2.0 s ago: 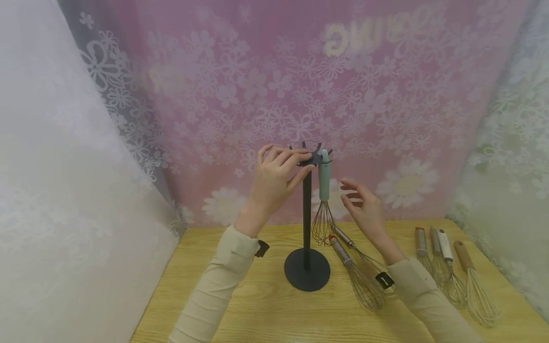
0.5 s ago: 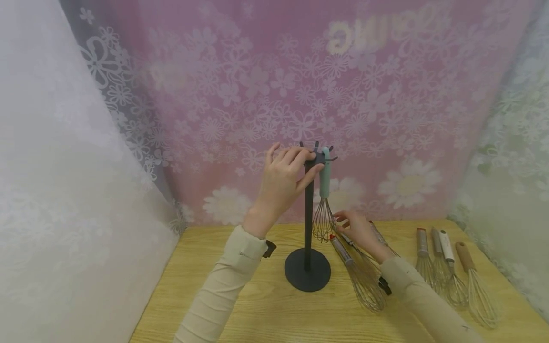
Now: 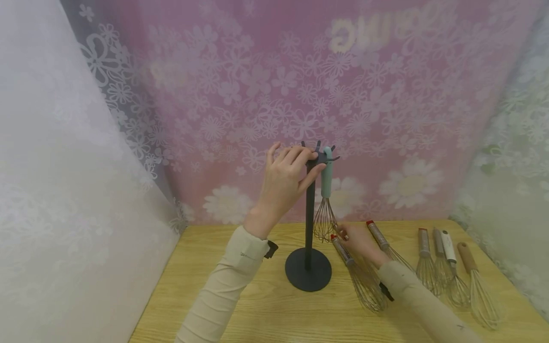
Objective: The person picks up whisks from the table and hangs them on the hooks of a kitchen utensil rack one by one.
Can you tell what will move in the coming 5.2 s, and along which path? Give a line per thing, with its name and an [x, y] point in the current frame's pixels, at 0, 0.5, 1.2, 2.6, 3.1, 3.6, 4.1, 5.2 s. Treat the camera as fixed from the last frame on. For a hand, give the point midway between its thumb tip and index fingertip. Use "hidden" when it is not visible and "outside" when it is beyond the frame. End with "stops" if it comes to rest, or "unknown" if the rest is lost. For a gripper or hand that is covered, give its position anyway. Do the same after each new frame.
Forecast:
steel whisk with red loop cap: [352, 268] [351, 267] [351, 266] [352, 246] [355, 240] [357, 238] [359, 231] [360, 215]
right hand: [342, 236] [343, 246] [343, 249] [352, 222] [358, 220] [362, 217] [363, 211] [365, 194]

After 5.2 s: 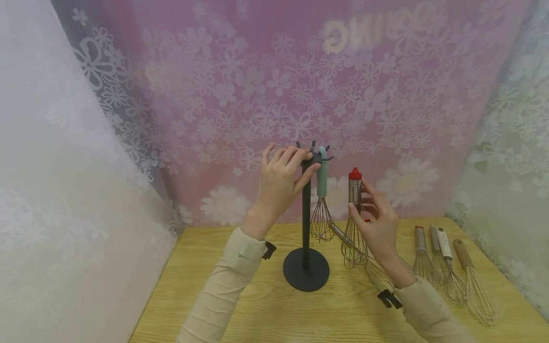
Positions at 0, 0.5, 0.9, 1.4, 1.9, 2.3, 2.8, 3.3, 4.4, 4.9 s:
steel whisk with red loop cap: [355, 213] [354, 208] [353, 204] [350, 202] [350, 199] [347, 200] [337, 202] [329, 201] [324, 201] [324, 201]
right hand: [360, 193] [359, 188] [356, 183] [350, 178] [348, 176] [344, 177] [338, 179] [334, 179] stops

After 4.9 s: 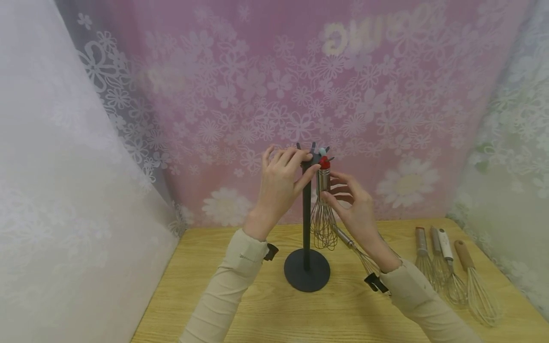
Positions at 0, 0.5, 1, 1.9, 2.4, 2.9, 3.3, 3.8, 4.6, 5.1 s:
right hand: [333, 184] [344, 180] [351, 180] [359, 185] [358, 190] [355, 195] [352, 203] [347, 214] [343, 225] [343, 231]

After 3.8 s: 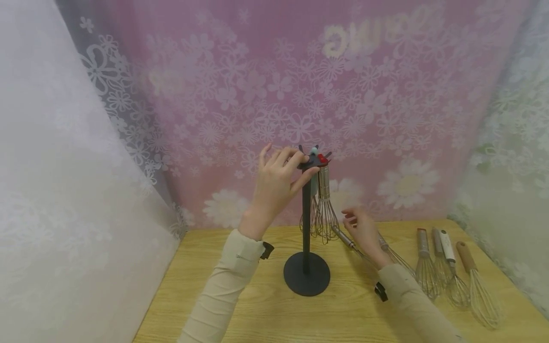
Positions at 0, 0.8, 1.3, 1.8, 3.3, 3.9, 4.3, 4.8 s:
all-steel whisk with wire loop: [357, 251] [357, 251] [354, 250] [353, 249] [359, 236] [359, 229] stops
right hand: [348, 215] [344, 227] [345, 233] [344, 236] [356, 217] [357, 211] stops

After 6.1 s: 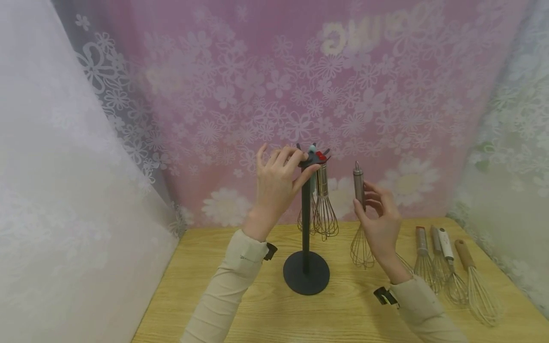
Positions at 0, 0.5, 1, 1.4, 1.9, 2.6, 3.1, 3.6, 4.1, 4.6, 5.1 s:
all-steel whisk with wire loop: [361, 212] [354, 208] [347, 207] [343, 208] [337, 210] [328, 211] [324, 210] [325, 211] [325, 211] [327, 207] [327, 207]
right hand: [365, 192] [358, 187] [349, 185] [344, 186] [338, 189] [331, 191] [330, 192] [332, 191] [333, 192] [336, 191] [346, 188]

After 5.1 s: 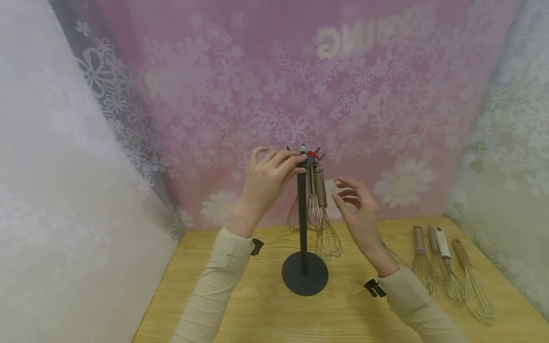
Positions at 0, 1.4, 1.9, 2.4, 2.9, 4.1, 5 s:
steel whisk with flat red cap: [385, 249] [385, 249] [385, 249] [385, 249] [381, 247] [375, 243] [370, 236]
right hand: [342, 188] [373, 193] [374, 202] [373, 214] [373, 226] [371, 226] [372, 218]

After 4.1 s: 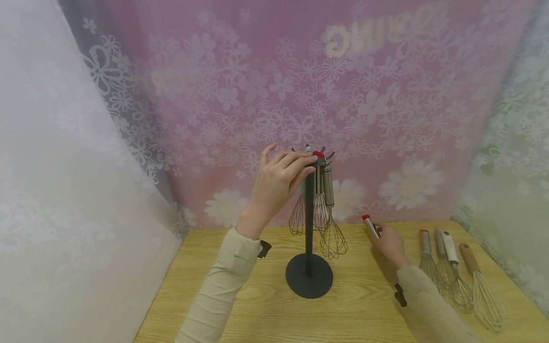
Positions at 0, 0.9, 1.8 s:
steel whisk with flat red cap: [382, 247] [378, 240] [375, 236]

